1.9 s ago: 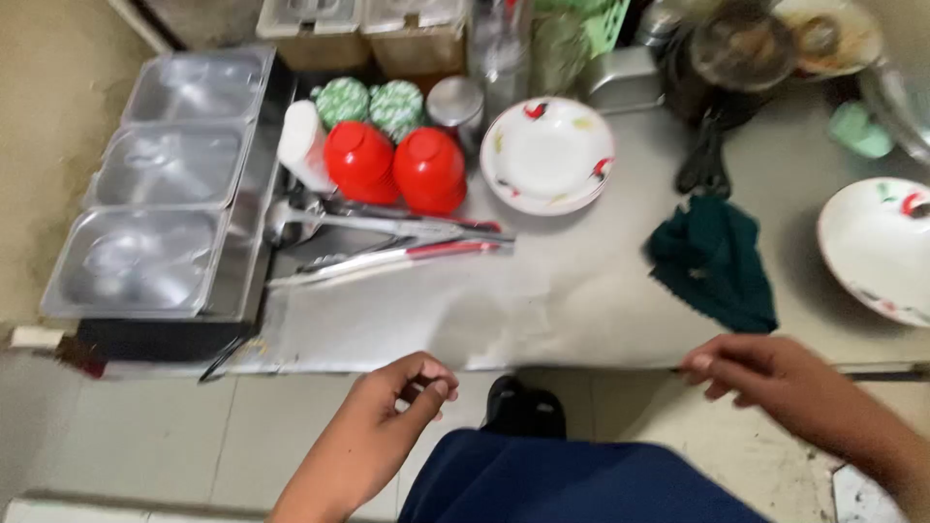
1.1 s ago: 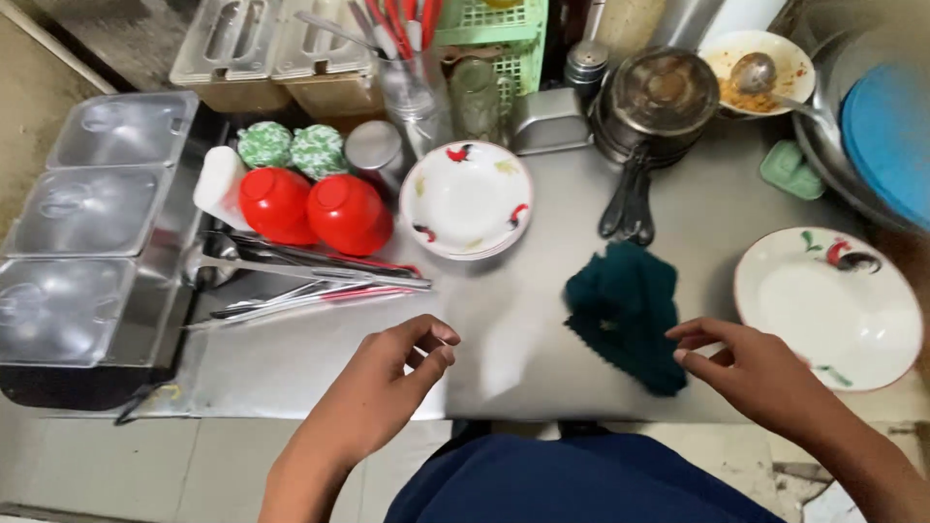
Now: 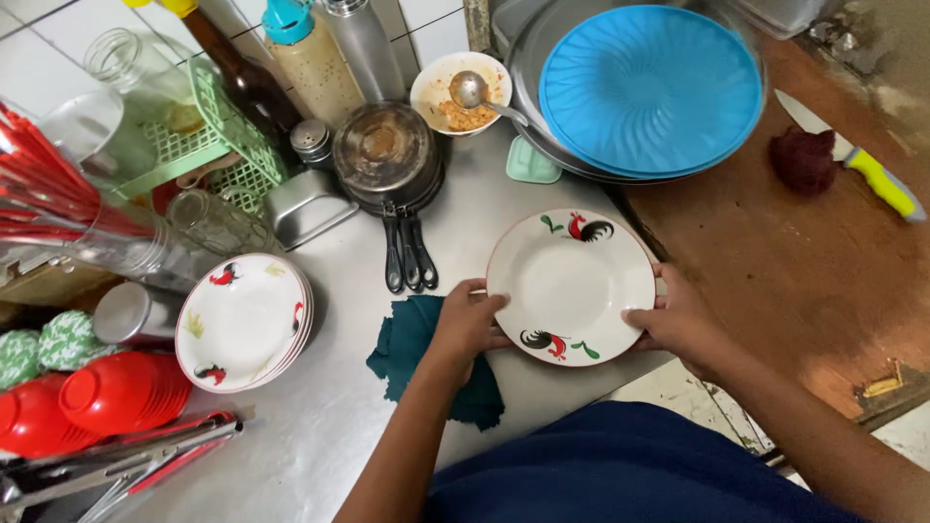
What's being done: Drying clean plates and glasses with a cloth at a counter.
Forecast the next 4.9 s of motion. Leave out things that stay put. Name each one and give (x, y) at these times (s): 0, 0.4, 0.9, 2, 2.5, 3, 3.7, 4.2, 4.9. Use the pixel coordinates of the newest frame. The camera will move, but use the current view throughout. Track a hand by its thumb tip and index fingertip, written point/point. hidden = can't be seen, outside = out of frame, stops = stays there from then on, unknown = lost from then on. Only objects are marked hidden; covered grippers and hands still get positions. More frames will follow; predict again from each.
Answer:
white plate with roosters and green leaves: (570, 286) (416, 316) (256, 419) (225, 377) (234, 389) (205, 383) (240, 395) (227, 403) (212, 400)
dark teal cloth: (421, 360) (421, 360) (423, 350) (157, 433) (172, 451) (159, 450) (217, 375) (222, 381) (167, 447)
left hand: (509, 297)/(497, 283) (367, 338)/(400, 314) (250, 421)/(289, 372) (174, 393)/(215, 339) (204, 400)/(222, 354) (175, 407)/(190, 352) (180, 390)/(211, 334) (188, 395)/(228, 343) (158, 408)/(206, 347)
right hand: (626, 314)/(640, 276) (489, 306)/(484, 269) (432, 379)/(405, 329) (182, 464)/(136, 430) (193, 478)/(145, 440) (195, 479)/(135, 437) (193, 405)/(151, 367) (200, 407)/(163, 371) (160, 497)/(120, 442)

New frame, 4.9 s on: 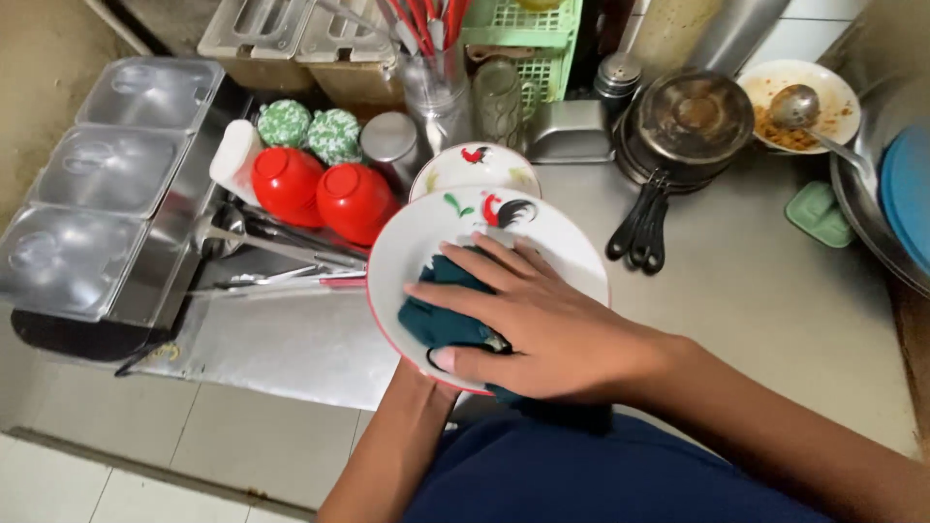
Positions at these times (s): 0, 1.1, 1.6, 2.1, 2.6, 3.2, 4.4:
white plate with roosters and green leaves: (487, 288) (504, 284) (512, 282) (504, 280) (497, 290) (462, 274) (465, 282)
dark teal cloth: (462, 312) (471, 290) (483, 290) (486, 281) (505, 279) (509, 284) (484, 304)
left hand: (429, 265)/(482, 233) (435, 248)/(474, 211) (442, 245)/(492, 215) (446, 247)/(489, 219) (442, 251)/(491, 223) (425, 242)/(477, 208) (409, 258)/(468, 232)
right hand: (449, 354)/(418, 282) (446, 307)/(414, 243) (454, 298)/(422, 236) (463, 304)/(433, 238) (469, 289)/(444, 224) (480, 301)/(453, 233) (474, 344)/(437, 264)

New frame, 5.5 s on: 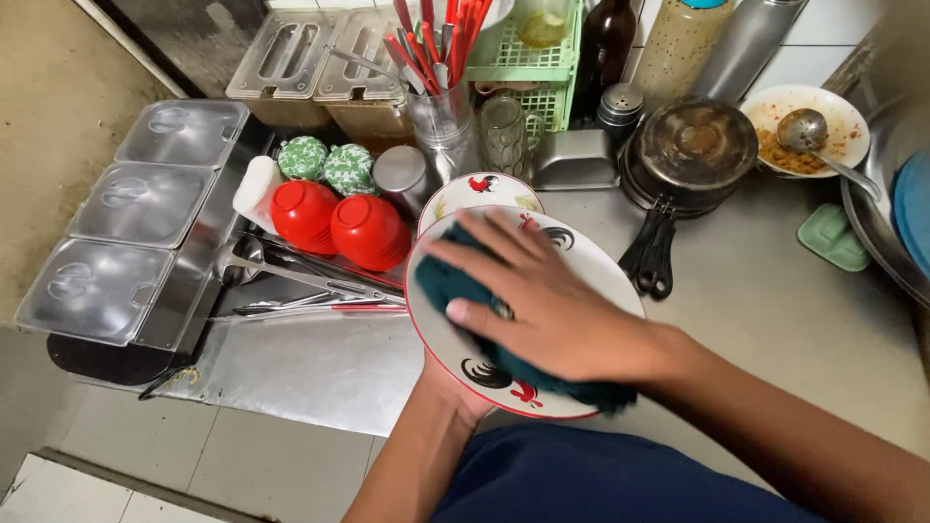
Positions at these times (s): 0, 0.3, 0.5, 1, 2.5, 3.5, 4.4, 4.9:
white plate with roosters and green leaves: (523, 311) (474, 292) (475, 291) (504, 291) (464, 315) (504, 340) (505, 334) (477, 343)
dark teal cloth: (487, 302) (502, 333) (517, 335) (615, 324) (455, 287) (431, 308) (431, 322) (407, 331)
left hand: (430, 261)/(503, 235) (400, 270)/(460, 246) (408, 256)/(469, 244) (393, 300)/(455, 285) (411, 289)/(456, 264) (441, 285)/(497, 260) (441, 289)/(494, 264) (391, 319)/(462, 284)
right hand: (457, 313)/(431, 249) (486, 372)/(462, 293) (487, 385)/(456, 296) (575, 244)/(539, 262) (450, 311)/(429, 253) (396, 331)/(399, 302) (410, 345)/(400, 306) (384, 349)/(371, 316)

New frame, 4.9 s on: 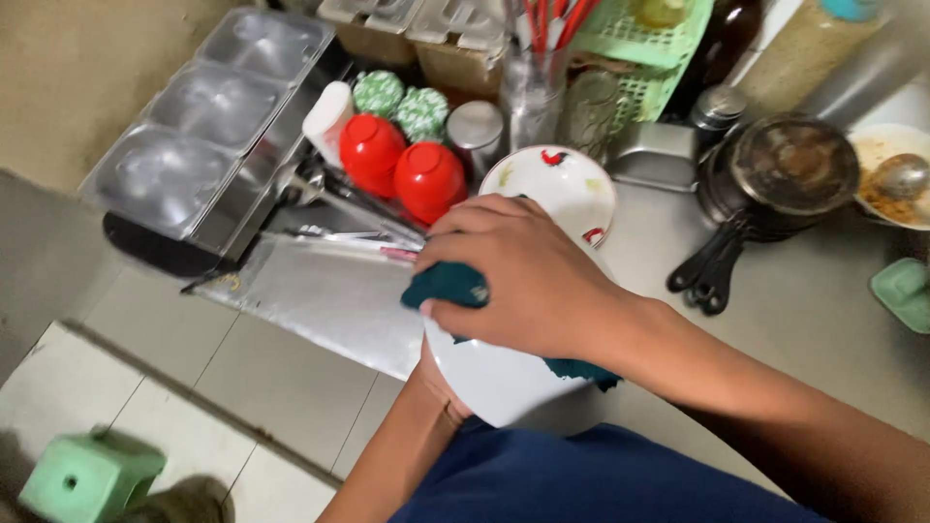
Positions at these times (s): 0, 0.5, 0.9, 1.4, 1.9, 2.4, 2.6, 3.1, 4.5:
white plate with roosters and green leaves: (520, 317) (454, 321) (409, 311) (448, 316) (415, 316) (391, 296) (420, 297) (425, 313) (437, 301)
dark teal cloth: (462, 288) (453, 283) (477, 291) (369, 325) (400, 300) (474, 287) (398, 311) (500, 279) (636, 398)
left hand: (439, 273)/(516, 254) (389, 291)/(441, 265) (344, 294)/(396, 253) (356, 297)/(422, 261) (333, 279)/(384, 248) (298, 275)/(375, 237) (330, 273)/(385, 238) (302, 273)/(400, 245) (312, 264)/(416, 231)
right hand: (436, 301)/(429, 265) (411, 301)/(400, 249) (424, 284)/(419, 220) (331, 374)/(312, 328) (346, 343)/(321, 297) (405, 285)/(398, 235) (350, 371)/(314, 326) (408, 251)/(401, 210) (533, 366)/(534, 268)

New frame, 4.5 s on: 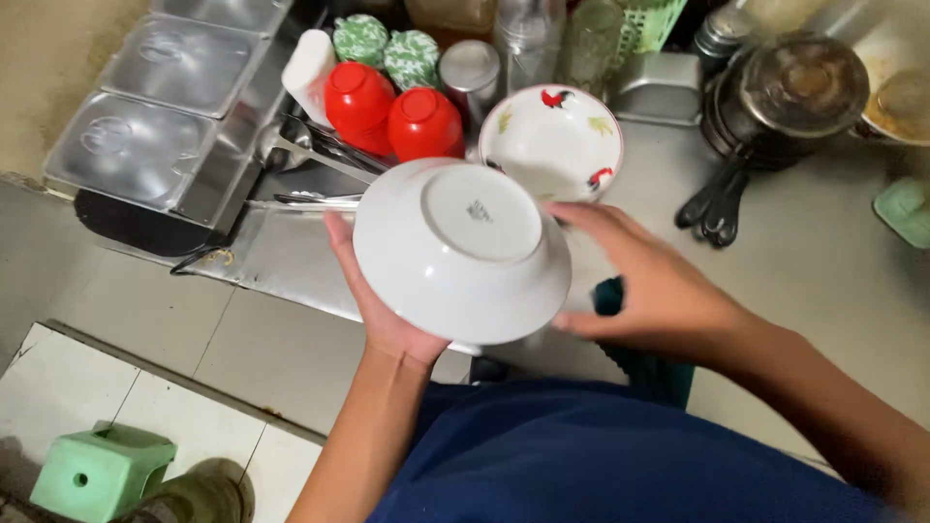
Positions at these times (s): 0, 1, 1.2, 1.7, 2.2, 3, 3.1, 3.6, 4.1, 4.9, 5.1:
white plate with roosters and green leaves: (462, 250) (583, 168) (559, 183) (511, 190) (500, 188) (514, 186) (522, 184) (554, 171) (549, 170) (542, 231) (542, 231)
stack of rooster bowls with yellow leaves: (551, 144) (551, 144) (551, 144) (588, 128) (586, 133) (677, 199) (696, 213) (750, 228) (709, 198) (574, 167) (570, 162)
left hand: (326, 217)/(435, 176) (523, 194)/(518, 188) (519, 200)/(518, 184) (470, 197)/(469, 181) (458, 195)/(460, 185) (463, 180)/(473, 182) (466, 165)/(489, 177) (507, 151)/(525, 167) (501, 164)/(493, 171) (510, 182)/(505, 179) (508, 178)/(500, 177)
right hand: (566, 311)/(562, 210) (632, 197)/(616, 198) (611, 193)/(595, 205) (591, 185)/(583, 196) (591, 184)/(588, 185) (693, 241)/(689, 239) (718, 255)/(717, 247) (777, 273)/(767, 270) (735, 240)/(730, 232) (607, 192)/(600, 186) (601, 185)/(596, 176)

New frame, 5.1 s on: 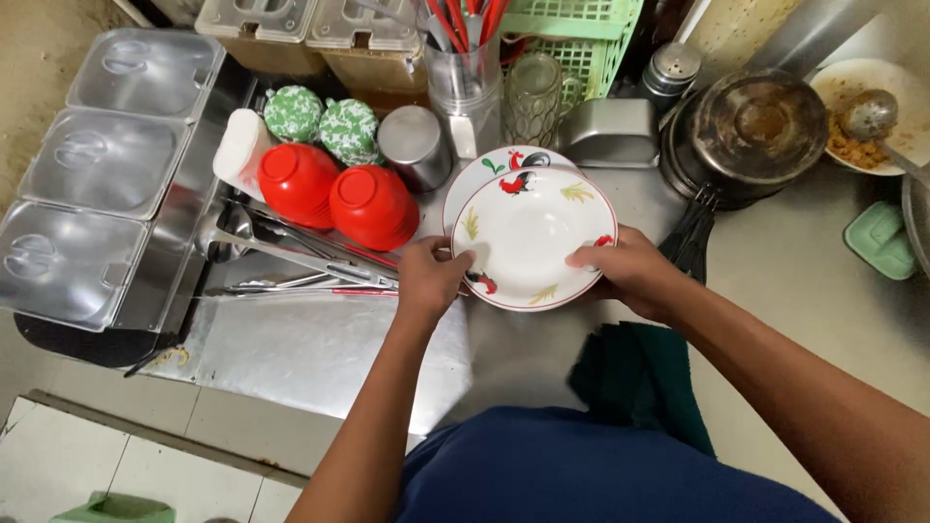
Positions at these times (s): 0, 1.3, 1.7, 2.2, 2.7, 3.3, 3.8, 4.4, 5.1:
stack of rooster bowls with yellow leaves: (533, 238) (521, 217) (510, 216) (528, 239) stops
left hand: (471, 256)/(463, 251) (463, 234)/(454, 214) (459, 237)/(444, 214) (482, 285)/(464, 274) (538, 364)/(533, 361) (618, 477)/(615, 468) outside/(631, 517) outside outside
right hand: (569, 262)/(563, 244) (557, 237)/(610, 220) (566, 231)/(598, 235) (596, 280)/(603, 284) (650, 395)/(633, 402) (760, 473)/(749, 480) outside outside outside

